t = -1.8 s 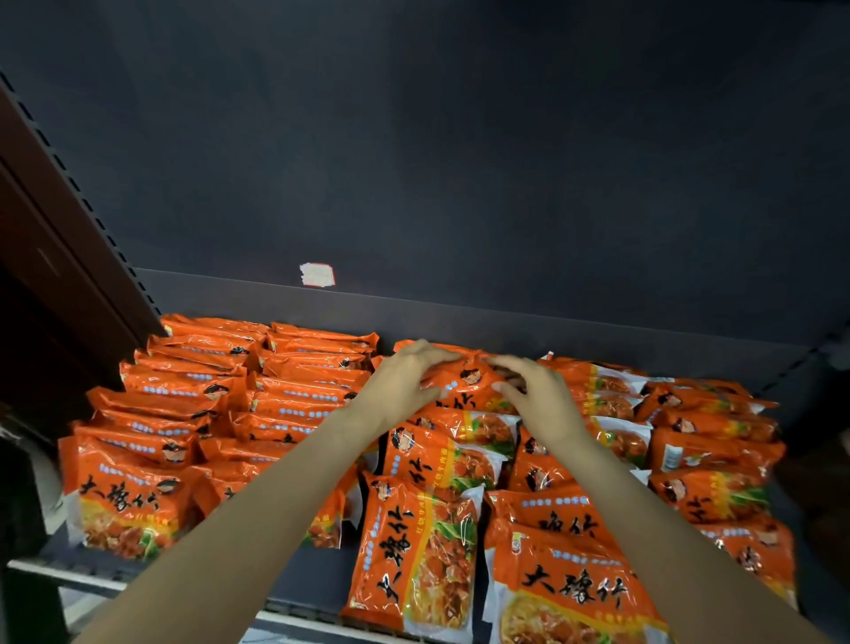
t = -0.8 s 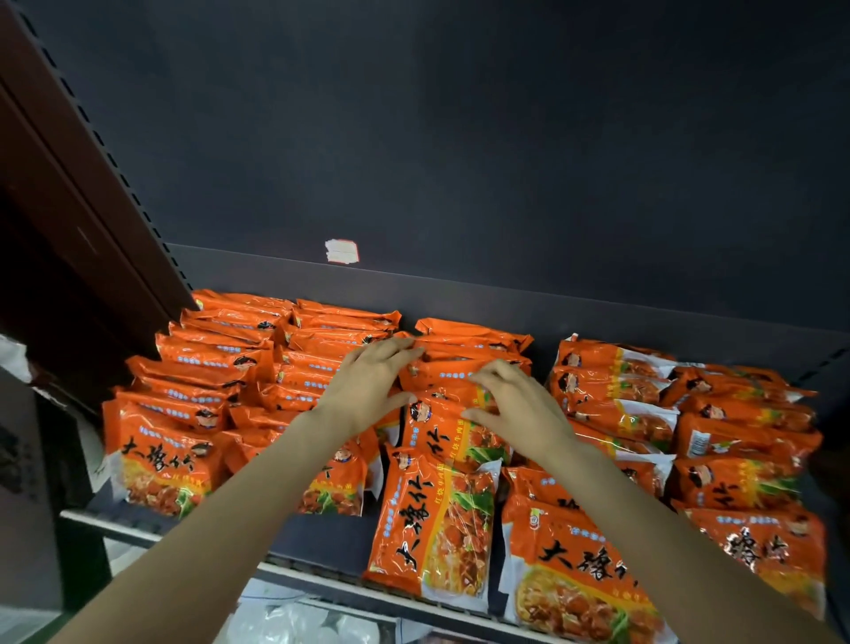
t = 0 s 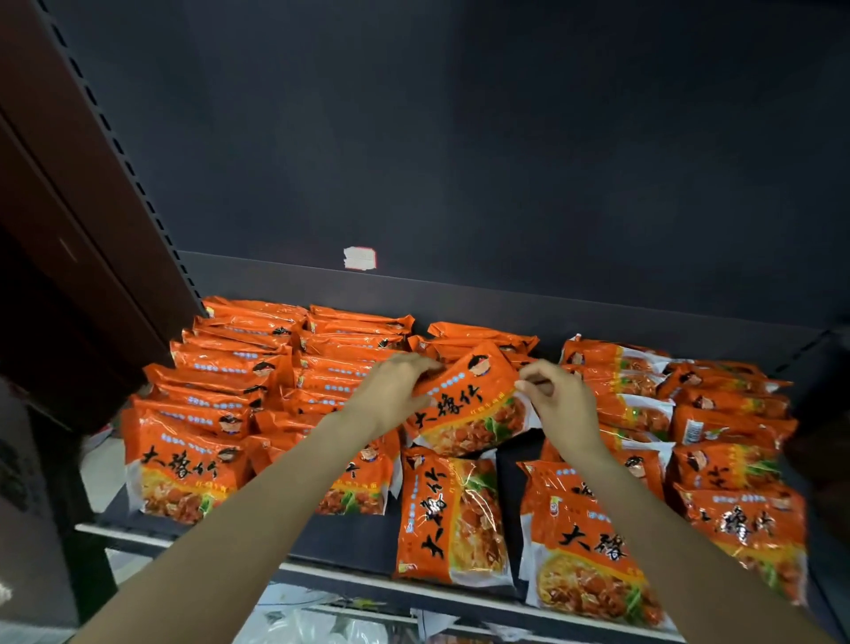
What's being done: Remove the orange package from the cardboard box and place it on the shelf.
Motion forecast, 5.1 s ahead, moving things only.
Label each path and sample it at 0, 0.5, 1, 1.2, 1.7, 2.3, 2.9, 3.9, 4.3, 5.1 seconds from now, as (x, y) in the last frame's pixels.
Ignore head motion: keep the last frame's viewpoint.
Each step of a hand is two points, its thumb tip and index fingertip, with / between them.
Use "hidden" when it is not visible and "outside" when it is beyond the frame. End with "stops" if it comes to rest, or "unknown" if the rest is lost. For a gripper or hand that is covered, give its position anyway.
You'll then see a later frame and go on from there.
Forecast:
orange noodle packet: (467, 402) (476, 398) (462, 406) (463, 420) (452, 423) (475, 395) (475, 395) (475, 395) (475, 395) hidden
orange noodle packet: (453, 518) (453, 518) (453, 518) (453, 518) (453, 518) (447, 515) (453, 505) (467, 456) (451, 455) (459, 457)
left hand: (437, 398)/(440, 354) (451, 382)/(461, 345) (445, 381)/(463, 349) (461, 391)/(478, 355) (426, 420)/(436, 377) (407, 556)/(398, 545) (426, 526)/(430, 482) (451, 437)/(463, 385) (441, 430)/(451, 372) (465, 367)/(464, 322)
right hand: (515, 381)/(515, 381) (523, 384)/(520, 345) (494, 407)/(502, 365) (507, 408)/(507, 358) (479, 434)/(475, 393) (457, 565)/(462, 512) (460, 556)/(473, 485) (504, 437)/(512, 391) (474, 434)/(481, 381) (466, 373)/(493, 324)

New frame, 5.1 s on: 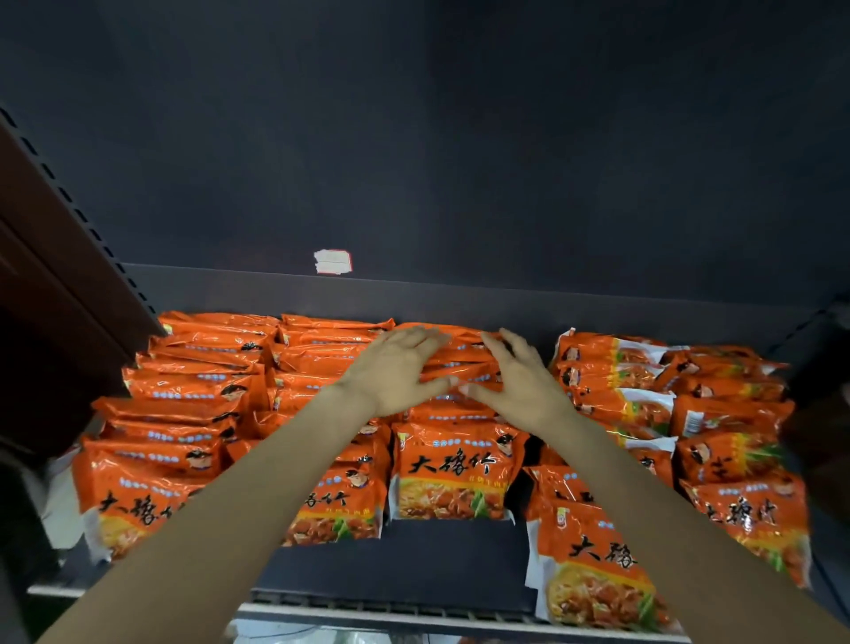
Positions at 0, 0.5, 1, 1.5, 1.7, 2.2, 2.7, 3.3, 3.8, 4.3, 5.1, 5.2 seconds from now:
orange noodle packet: (611, 349) (611, 349) (611, 349) (611, 349) (611, 349) (611, 349) (611, 349) (611, 349) (611, 349) (598, 341) (591, 340) (590, 341)
left hand: (457, 377)/(452, 326) (445, 445)/(455, 353) (531, 387)/(537, 337) (573, 378)/(572, 326) (569, 364)/(575, 334) (598, 337)/(607, 312) (601, 357)/(600, 320) (606, 360)/(606, 328) (578, 373)/(575, 345) (540, 337)/(548, 320) (574, 341)/(582, 315) (570, 351)/(567, 323)
right hand: (458, 382)/(483, 325) (475, 444)/(485, 347) (575, 397)/(584, 348) (630, 362)/(630, 323) (631, 358)/(620, 337) (635, 351)/(635, 351) (627, 341)/(617, 321) (638, 364)/(633, 322) (640, 344)/(638, 330) (642, 327)/(637, 328) (619, 340)/(612, 338) (624, 339)/(617, 338)

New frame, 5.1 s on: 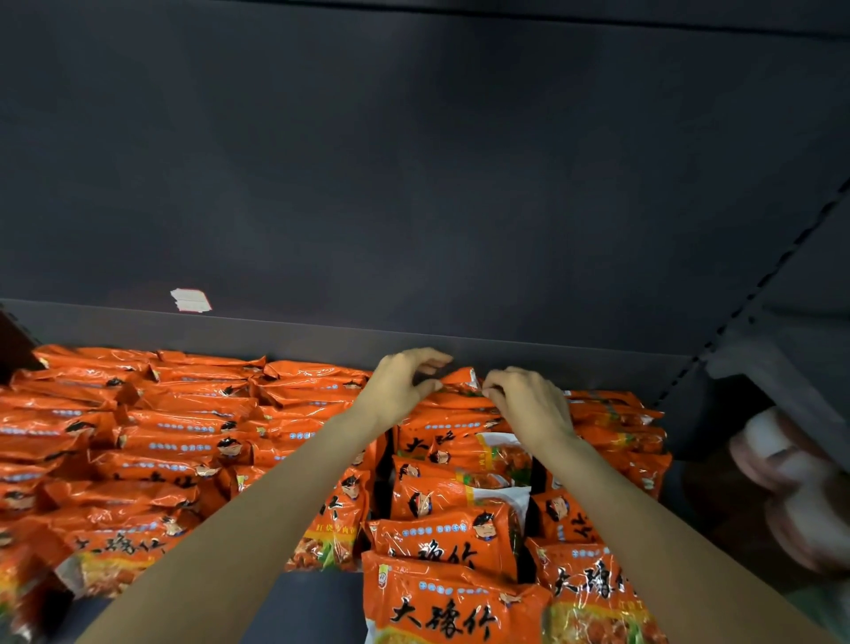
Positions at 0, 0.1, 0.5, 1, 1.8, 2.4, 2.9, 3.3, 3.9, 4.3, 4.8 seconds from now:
orange noodle packet: (475, 453) (475, 453) (475, 453) (475, 453) (475, 453) (475, 453) (444, 453) (439, 438) (450, 448) (443, 452) (432, 442)
orange noodle packet: (457, 491) (457, 491) (457, 491) (457, 491) (457, 491) (457, 491) (457, 491) (457, 491) (457, 491) (457, 491) (436, 481)
left hand: (435, 383)/(448, 356) (435, 393)/(440, 364) (456, 357)/(459, 347) (432, 378)/(440, 374) (446, 431)/(445, 380) (426, 427)/(438, 392) (415, 441)/(424, 405) (417, 430)/(422, 398) (411, 439)/(429, 421) (410, 469)/(425, 424) (391, 476)/(404, 425)
right hand: (484, 383)/(482, 380) (490, 382)/(487, 381) (485, 373)/(477, 346) (484, 384)/(477, 360) (479, 406)/(502, 378) (481, 423)/(474, 397) (478, 441)/(473, 429) (485, 414)/(488, 414) (490, 425)/(484, 415) (471, 462)/(465, 431) (444, 464)/(442, 454)

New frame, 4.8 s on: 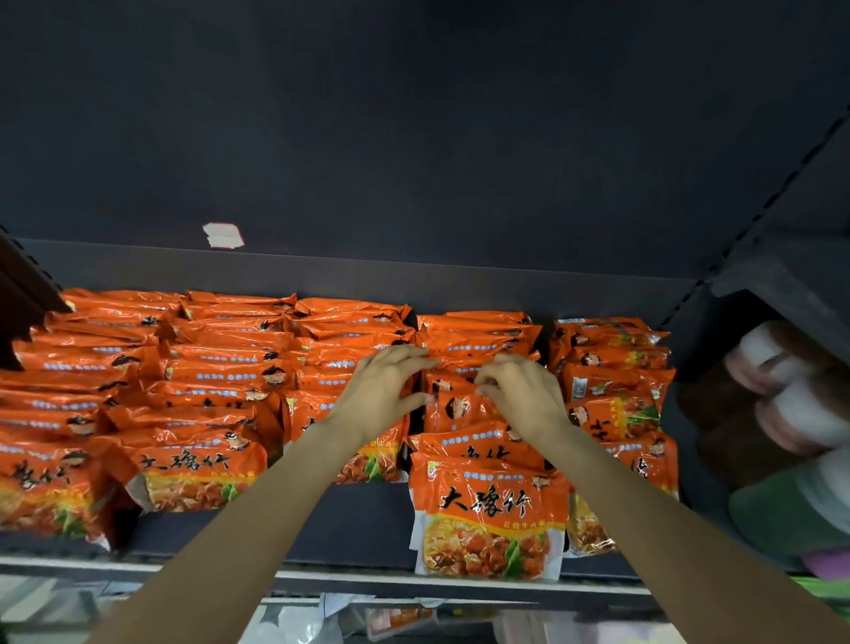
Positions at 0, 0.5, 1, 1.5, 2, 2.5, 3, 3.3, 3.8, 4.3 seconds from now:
orange noodle packet: (465, 402) (483, 386) (489, 399) (474, 397) stops
orange noodle packet: (475, 445) (475, 445) (475, 445) (475, 445) (475, 445) (470, 438) (484, 465) (493, 482) (508, 510) (502, 502)
orange noodle packet: (489, 518) (489, 518) (489, 518) (489, 518) (489, 518) (480, 504) (480, 507) (478, 513) (430, 508) (417, 500)
left hand: (431, 393)/(439, 349) (463, 409)/(455, 348) (469, 400)/(489, 353) (436, 390)/(473, 344) (439, 408)/(448, 363) (453, 498)/(452, 416) (460, 515)/(450, 437) (446, 522)/(440, 454) (418, 524)/(413, 437) (401, 517)/(395, 440)
right hand: (477, 382)/(474, 374) (519, 369)/(525, 373) (532, 408)/(534, 333) (504, 400)/(510, 358) (513, 408)/(513, 376) (480, 523)/(485, 419) (479, 529)/(478, 438) (461, 499)/(472, 441) (464, 499)/(471, 429) (499, 465)/(477, 441)

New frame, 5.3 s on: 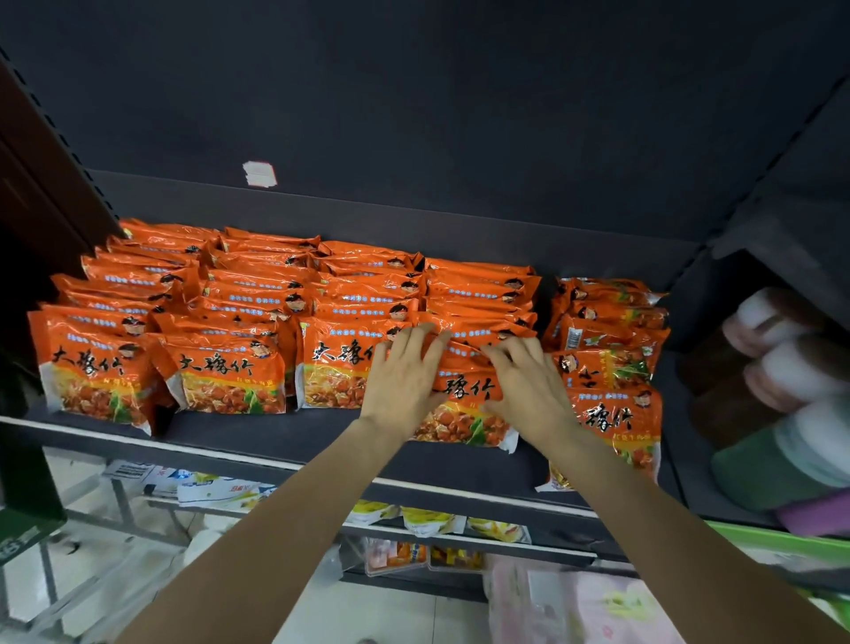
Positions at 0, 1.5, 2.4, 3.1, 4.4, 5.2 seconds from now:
orange noodle packet: (458, 402) (461, 379) (468, 404) stops
orange noodle packet: (614, 316) (614, 316) (614, 316) (614, 316) (604, 284) (607, 296)
left hand: (450, 389)/(445, 327) (366, 372)/(402, 307) (473, 311)/(468, 286) (559, 290)/(568, 251) (590, 297)/(601, 250) (572, 295)/(599, 262)
right hand: (479, 402)/(484, 339) (444, 377)/(456, 299) (515, 319)/(523, 290) (604, 307)/(605, 264) (626, 295)/(625, 287) (628, 299)/(631, 282)

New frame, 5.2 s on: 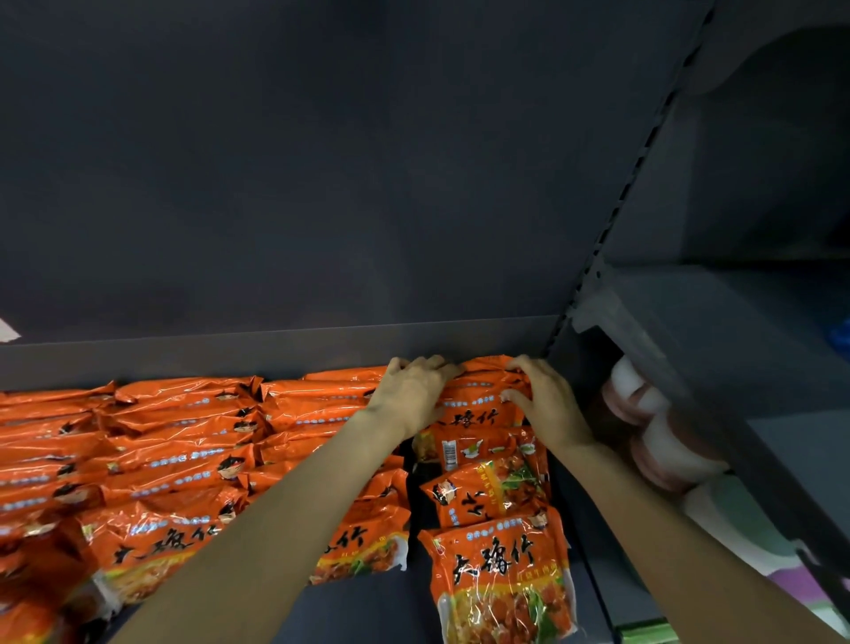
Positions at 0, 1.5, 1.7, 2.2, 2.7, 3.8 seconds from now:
orange noodle packet: (475, 398) (477, 426) stops
orange noodle packet: (483, 447) (495, 488) (481, 489) (497, 491) (508, 485) (490, 521)
orange noodle packet: (483, 489) (483, 489) (483, 489) (483, 489) (483, 489) (510, 555)
left hand: (443, 396)/(465, 351) (433, 608)/(478, 491) (424, 543)/(467, 483) (453, 486)/(467, 453) (472, 466)/(481, 457) (484, 514)/(484, 508)
right hand: (502, 389)/(502, 367) (513, 570)/(520, 452) (509, 562)/(512, 453) (524, 564)/(529, 481) (533, 564)/(541, 495) (533, 592)/(526, 545)

